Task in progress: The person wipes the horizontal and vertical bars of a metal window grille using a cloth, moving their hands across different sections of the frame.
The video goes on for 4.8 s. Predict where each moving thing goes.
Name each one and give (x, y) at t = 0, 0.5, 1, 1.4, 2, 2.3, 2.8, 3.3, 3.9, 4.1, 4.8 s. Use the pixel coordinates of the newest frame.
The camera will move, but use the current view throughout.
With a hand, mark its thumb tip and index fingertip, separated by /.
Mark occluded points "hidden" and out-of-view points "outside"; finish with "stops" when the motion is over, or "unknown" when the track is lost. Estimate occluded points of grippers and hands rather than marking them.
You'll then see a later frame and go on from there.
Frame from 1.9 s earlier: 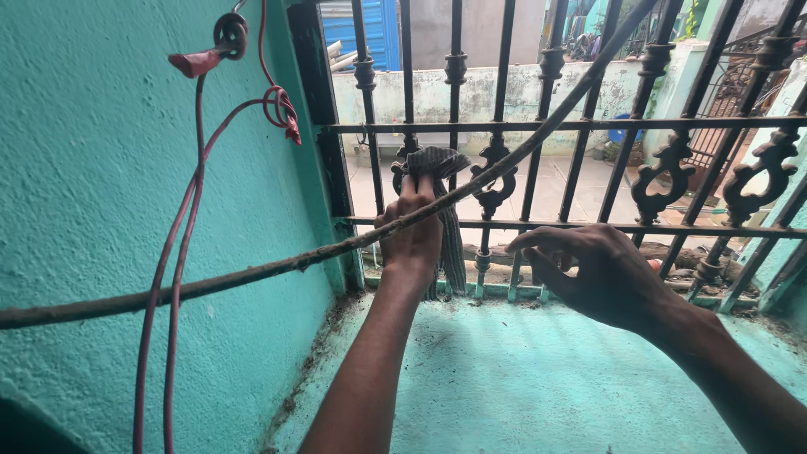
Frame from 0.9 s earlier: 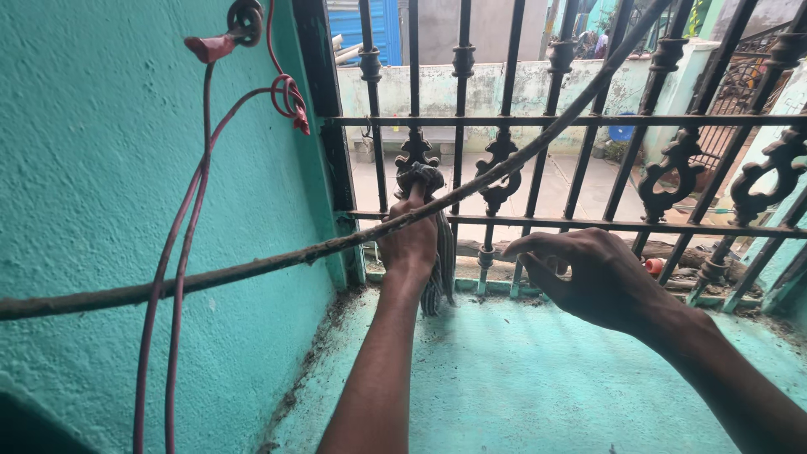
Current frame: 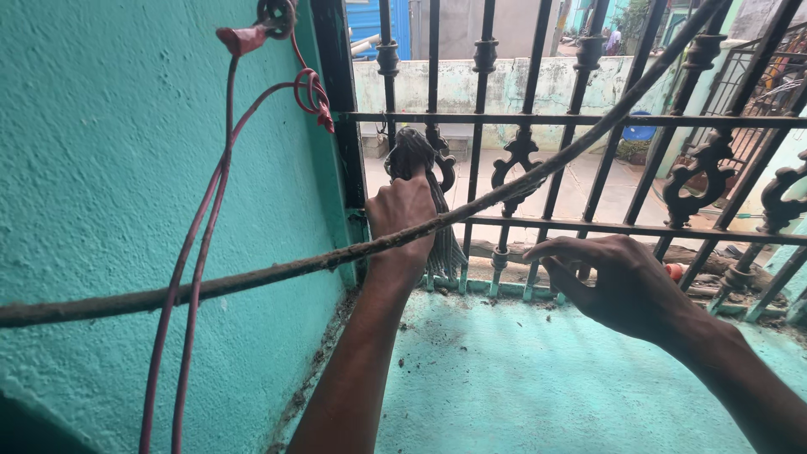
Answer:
grey striped cloth: (422, 177) (428, 174) (429, 199) (428, 205) (341, 109) (402, 149) (443, 203) (422, 173) (423, 178) (430, 181) (427, 207)
left hand: (418, 190)/(410, 199) (431, 183)/(411, 156) (406, 176)/(402, 169) (403, 169)/(407, 189) (324, 120)/(328, 116) (407, 173)/(400, 151) (446, 208)/(449, 198) (419, 197)/(425, 171) (428, 195)/(425, 185) (433, 203)/(432, 186) (439, 217)/(443, 229)
right hand: (546, 272)/(529, 258) (558, 281)/(536, 263) (561, 283)/(544, 264) (565, 281)/(542, 261) (577, 283)/(562, 272) (545, 293)/(531, 282) (553, 289)/(536, 279) (556, 289)/(534, 276) (554, 294)/(539, 278) (549, 287)/(534, 272) (537, 294)/(518, 278)

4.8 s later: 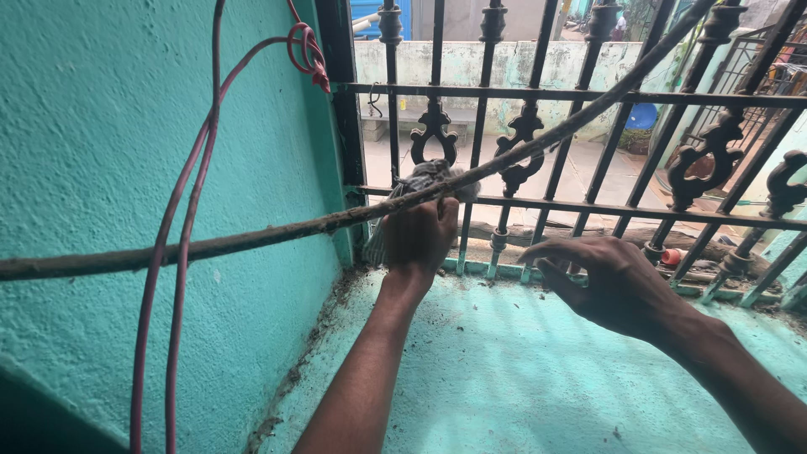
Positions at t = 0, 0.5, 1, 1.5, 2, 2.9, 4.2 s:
grey striped cloth: (429, 187) (457, 207) (432, 190) (384, 186) (405, 184) (368, 181) (397, 80)
left hand: (440, 197)/(444, 210) (432, 194)/(423, 176) (430, 224)/(421, 190) (381, 206)/(360, 188) (410, 230)/(393, 195) (392, 225)/(357, 193) (412, 130)/(378, 99)
right hand: (539, 275)/(520, 259) (479, 195)/(489, 169) (451, 223)/(453, 215) (379, 239)/(394, 197) (423, 224)/(419, 203) (383, 240)/(390, 212) (416, 143)/(424, 104)

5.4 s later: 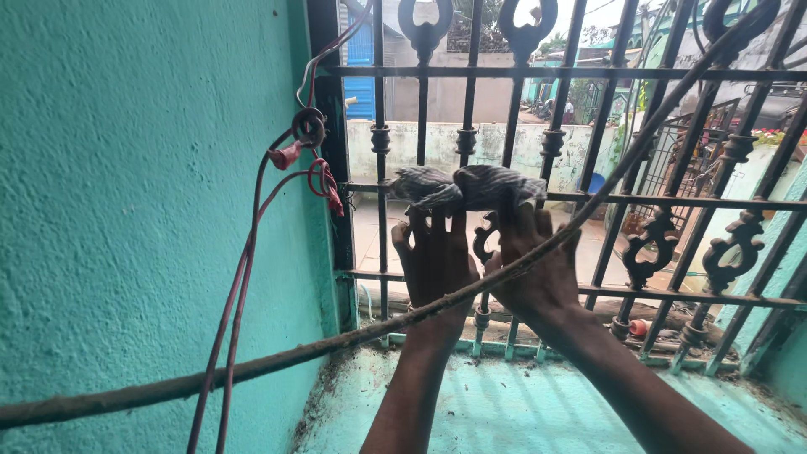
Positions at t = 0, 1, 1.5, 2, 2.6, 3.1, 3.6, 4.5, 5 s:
grey striped cloth: (469, 189) (423, 194) (536, 188) (520, 152) (525, 159) (531, 110) (548, 112) (493, 188) (500, 267)
left hand: (495, 255)/(462, 199) (428, 239)/(405, 194) (543, 248)/(529, 186) (508, 223)/(495, 179) (539, 235)/(523, 186) (506, 205)/(483, 140) (517, 219)/(502, 144) (516, 230)/(479, 180) (492, 282)/(498, 256)
right hand: (495, 261)/(503, 218) (471, 270)/(463, 231) (577, 251)/(592, 205) (562, 159)/(591, 121) (585, 159)/(570, 119) (538, 141)/(552, 110) (547, 136)/(563, 79) (508, 246)/(505, 209) (520, 316)/(514, 279)

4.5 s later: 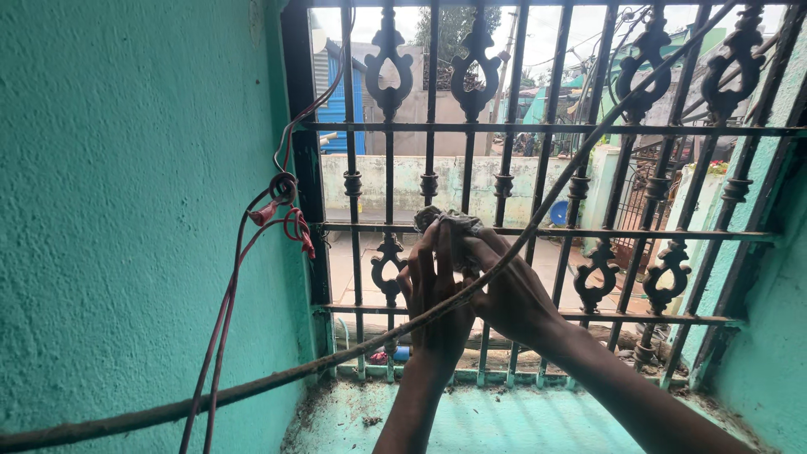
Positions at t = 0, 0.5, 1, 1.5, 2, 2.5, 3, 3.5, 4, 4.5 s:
grey striped cloth: (451, 230) (464, 300) (461, 286) (472, 276) (471, 272) (466, 268) (466, 265) (466, 256) (467, 272) (473, 284)
left hand: (474, 266)/(438, 224) (458, 314)/(462, 289) (458, 303)/(462, 277) (458, 291)/(454, 270) (457, 280)/(446, 257) (458, 286)/(442, 266) (460, 294)/(445, 268) (464, 293)/(452, 265) (454, 312)/(454, 288) (461, 325)/(465, 300)
right hand: (468, 281)/(464, 247) (484, 345)/(477, 311) (479, 345)/(469, 294) (473, 335)/(475, 275) (473, 345)/(477, 279) (481, 328)/(488, 282) (477, 333)/(476, 283) (478, 315)/(474, 283) (483, 338)/(479, 293) (478, 345)/(470, 297)

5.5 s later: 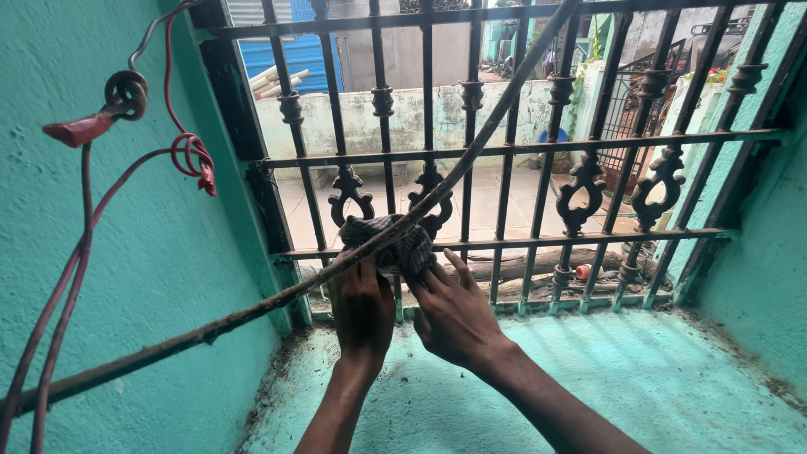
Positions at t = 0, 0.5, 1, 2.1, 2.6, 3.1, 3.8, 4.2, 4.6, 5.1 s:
grey striped cloth: (388, 242) (505, 249) (382, 294) (445, 283) (337, 269) (453, 271) (354, 267) (295, 259) (308, 258) (289, 270)
left hand: (377, 272)/(372, 245) (493, 268)/(491, 251) (364, 264)/(370, 274) (412, 285)/(410, 282) (297, 277)/(286, 282) (438, 265)/(429, 259) (314, 271)/(306, 269) (295, 261)/(277, 234) (321, 269)/(305, 246) (278, 278)/(267, 255)
right hand: (424, 316)/(403, 266) (527, 269)/(531, 252) (408, 309)/(407, 281) (462, 288)/(467, 265) (351, 291)/(345, 263) (498, 266)/(469, 256) (358, 299)/(359, 258) (324, 324)/(314, 266) (355, 329)/(335, 275) (359, 325)/(346, 269)

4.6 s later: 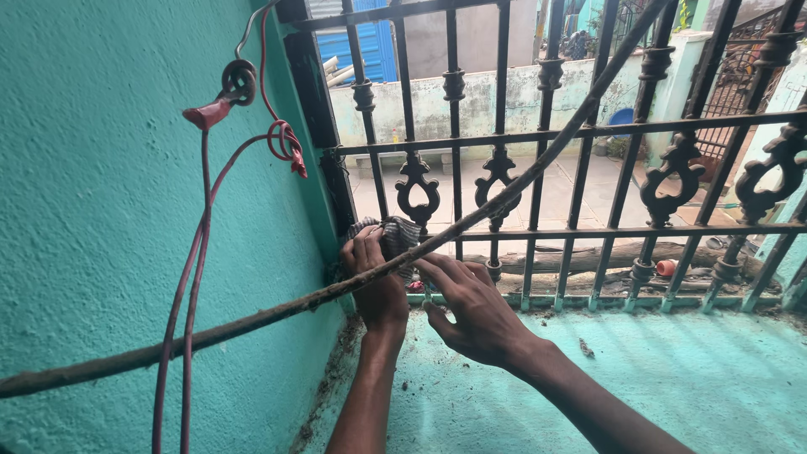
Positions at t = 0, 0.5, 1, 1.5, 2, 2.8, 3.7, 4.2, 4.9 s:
grey striped cloth: (388, 242) (370, 253) (432, 251) (490, 249) (480, 244) (485, 249) (584, 249) (536, 240) (579, 243)
left hand: (399, 253)/(385, 231) (360, 259)/(351, 237) (430, 244)/(428, 233) (479, 235)/(482, 222) (473, 241)/(472, 226) (476, 249)/(481, 233) (574, 244)/(554, 205) (518, 240)/(516, 232) (580, 241)/(574, 222)
right hand: (432, 313)/(415, 259) (435, 309)/(425, 254) (470, 303)/(464, 239) (528, 295)/(526, 222) (528, 274)/(536, 221) (569, 269)/(571, 223) (583, 268)/(598, 225) (546, 264)/(543, 233) (594, 250)/(588, 225)

